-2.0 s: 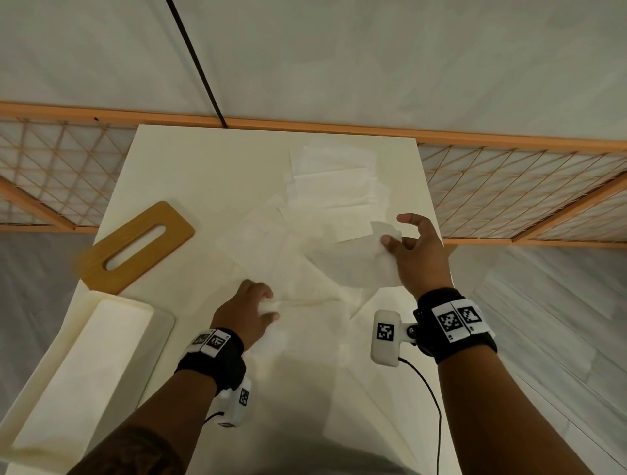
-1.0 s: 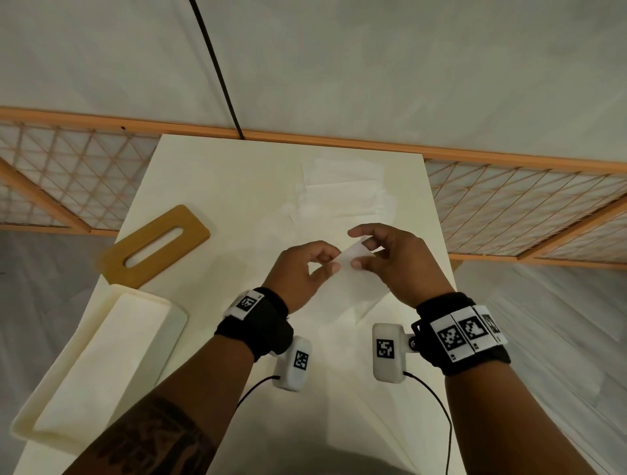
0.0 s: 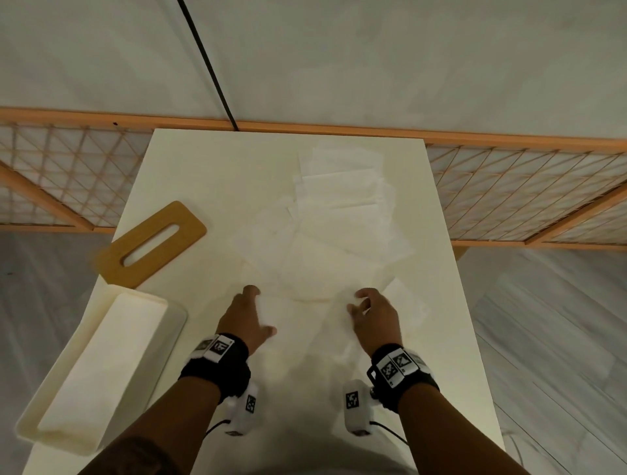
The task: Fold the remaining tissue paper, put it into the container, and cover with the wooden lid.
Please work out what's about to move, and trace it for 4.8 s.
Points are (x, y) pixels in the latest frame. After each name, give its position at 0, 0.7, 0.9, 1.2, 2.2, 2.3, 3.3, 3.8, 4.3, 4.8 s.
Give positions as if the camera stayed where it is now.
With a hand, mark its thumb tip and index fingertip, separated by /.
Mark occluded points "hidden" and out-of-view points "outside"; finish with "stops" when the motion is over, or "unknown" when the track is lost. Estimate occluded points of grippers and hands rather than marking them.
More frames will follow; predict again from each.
stack of folded white tissues: (309, 333) (309, 333) (309, 333) (309, 333) (309, 333) (309, 333) (309, 333) (318, 318) (317, 333) (314, 343)
white tissue sheet: (404, 306) (389, 298) (379, 302) (357, 275) (306, 293) (306, 294) (318, 347) hidden hidden hidden
left hand: (276, 327)/(259, 294) (281, 353)/(297, 318) (313, 341)/(311, 304) (333, 285)/(329, 270) (267, 265)/(273, 264) (269, 268)/(274, 265) (297, 351)/(299, 317) (323, 325)/(311, 307) (303, 345)/(312, 313) (285, 339)/(313, 315)
right hand: (352, 306)/(357, 297) (401, 280)/(404, 278) (396, 278)/(395, 262) (374, 275)/(377, 244) (348, 278)/(352, 275) (349, 276)/(353, 273) (344, 339)/(356, 325) (358, 285)/(326, 303) (325, 310)/(338, 297) (363, 268)/(380, 264)

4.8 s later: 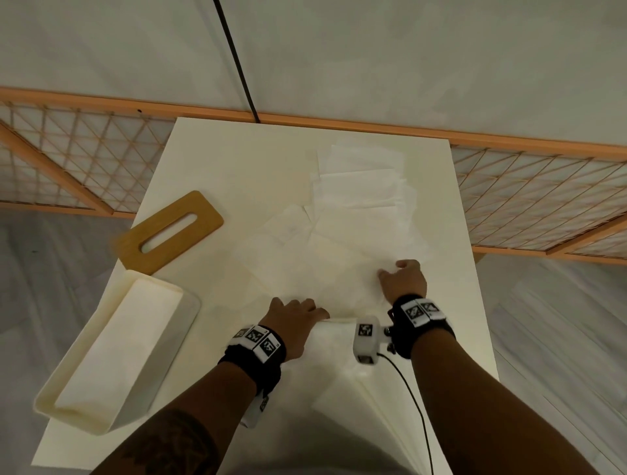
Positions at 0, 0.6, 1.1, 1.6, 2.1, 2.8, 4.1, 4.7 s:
white tissue sheet: (351, 269) (355, 261) (365, 256) (348, 271) (317, 341) (324, 338) hidden hidden
white tissue sheet: hidden hidden hidden hidden (358, 227) (358, 227) (352, 202) (364, 234)
left hand: (297, 336)/(326, 313) (312, 287)/(314, 267) (342, 243)/(344, 238) (324, 254)/(324, 257) (290, 331)/(287, 321) (295, 334)/(292, 306) (322, 266)/(317, 247) (341, 230)/(339, 230)
right hand: (379, 269)/(397, 266) (392, 243)/(401, 226) (382, 240)/(374, 230) (381, 238)/(388, 245) (361, 343)/(368, 337) (367, 295)/(380, 295) (382, 197)/(374, 179) (384, 228)/(384, 217)

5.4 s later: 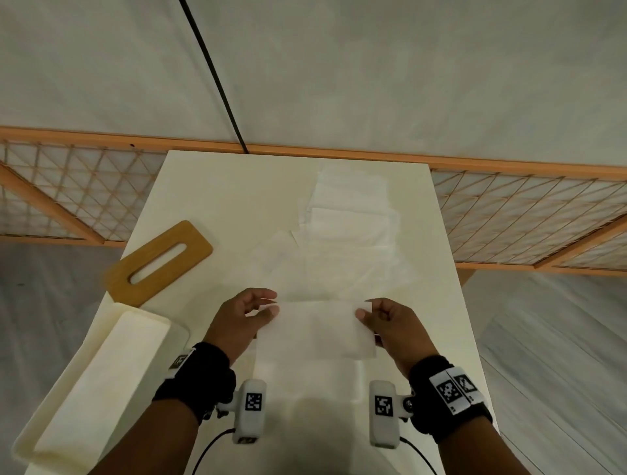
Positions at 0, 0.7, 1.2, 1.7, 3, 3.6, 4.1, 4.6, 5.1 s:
white tissue sheet: (315, 330) (338, 342) (328, 341) (315, 336) (306, 368) (316, 368) hidden hidden hidden
white tissue sheet: hidden hidden hidden (348, 231) (348, 231) (348, 231) (350, 232) (348, 242) (326, 286)
left hand: (276, 309)/(276, 300) (291, 343)/(300, 320) (290, 323)/(283, 324) (278, 329)/(259, 325) (268, 362)/(270, 344) (276, 382)/(279, 359) (280, 375)/(283, 348) (281, 373)/(283, 347) (246, 268)/(303, 293)
right hand: (357, 312)/(358, 309) (368, 307)/(364, 306) (367, 304)/(365, 322) (347, 328)/(341, 319) (358, 372)/(349, 359) (364, 334)/(358, 329) (378, 246)/(396, 239) (379, 246)/(381, 247) (375, 298)/(346, 275)

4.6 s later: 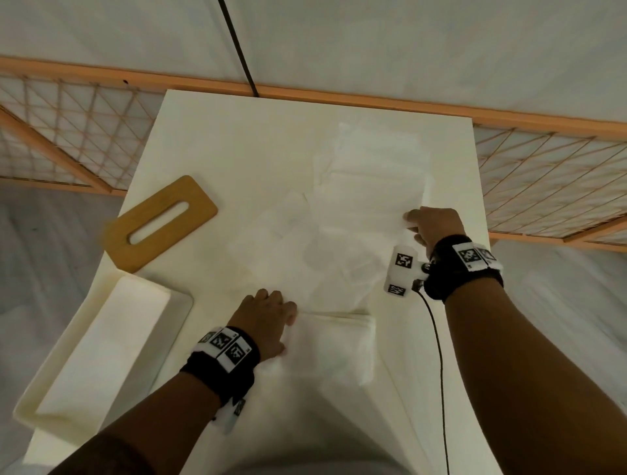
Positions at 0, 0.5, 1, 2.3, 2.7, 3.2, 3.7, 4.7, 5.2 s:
white tissue sheet: (370, 211) (346, 271) (330, 316) (315, 347) (318, 342) hidden hidden hidden hidden
white tissue sheet: hidden hidden hidden (360, 247) (360, 247) (357, 253) (382, 259) (320, 312) (321, 345)
left hand: (288, 347)/(291, 320) (251, 239)/(316, 269) (285, 282)/(290, 277) (270, 338)/(263, 324) (273, 339)/(264, 316) (282, 303)/(270, 282) (354, 271)/(370, 246) (272, 294)/(274, 290) (278, 335)/(286, 332)
right hand: (405, 216)/(406, 217) (404, 287)/(369, 255) (383, 309)/(364, 293) (361, 343)/(367, 330) (370, 308)/(387, 307) (394, 266)/(396, 274) (403, 243)/(405, 243) (373, 313)/(379, 304) (365, 347)/(375, 333)

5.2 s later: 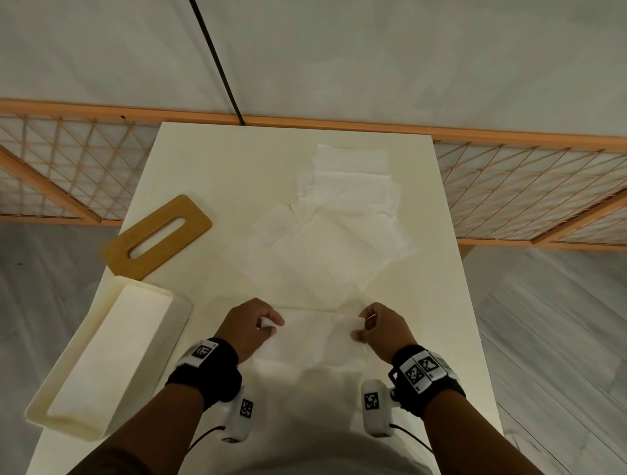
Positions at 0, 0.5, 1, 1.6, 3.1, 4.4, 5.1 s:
white tissue sheet: (338, 250) (336, 252) (344, 246) (337, 268) (320, 339) hidden hidden
white tissue sheet: hidden hidden hidden hidden (350, 243) (354, 227) (341, 264)
left hand: (274, 331)/(281, 326) (276, 335)/(271, 327) (310, 267)/(315, 243) (322, 259)/(313, 258) (295, 325)/(300, 300) (340, 222)/(346, 206) (323, 274)/(324, 269)
right hand: (354, 337)/(362, 323) (374, 261)/(393, 259) (374, 247)/(370, 237) (372, 244)/(379, 245) (373, 245)/(374, 241) (363, 216)/(362, 188) (352, 249)/(359, 243)

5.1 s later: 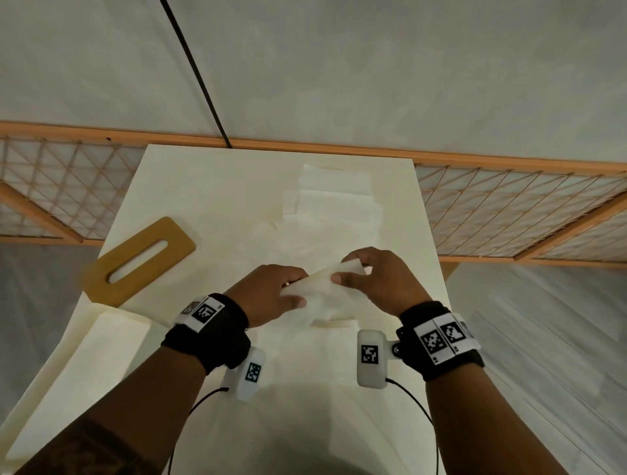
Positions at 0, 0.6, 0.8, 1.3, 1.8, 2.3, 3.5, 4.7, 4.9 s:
white tissue sheet: (323, 289) (307, 349) (307, 353) (309, 351) (308, 354) hidden hidden hidden hidden
white tissue sheet: hidden hidden hidden (340, 261) (340, 261) (334, 255) (340, 219) (326, 321) (311, 344)
left hand: (305, 299)/(306, 294) (276, 340)/(270, 332) (278, 341)/(270, 335) (271, 321)/(266, 341) (274, 337)/(266, 335) (297, 365)/(326, 327) (306, 362)/(328, 326) (302, 317)/(306, 312) (284, 338)/(280, 328)
right hand: (333, 274)/(341, 267) (339, 338)/(348, 326) (339, 338)/(348, 326) (345, 329)/(348, 325) (342, 339)/(346, 330) (352, 268)/(358, 269) (365, 249)/(370, 246) (350, 284)/(354, 285) (350, 323)/(350, 314)

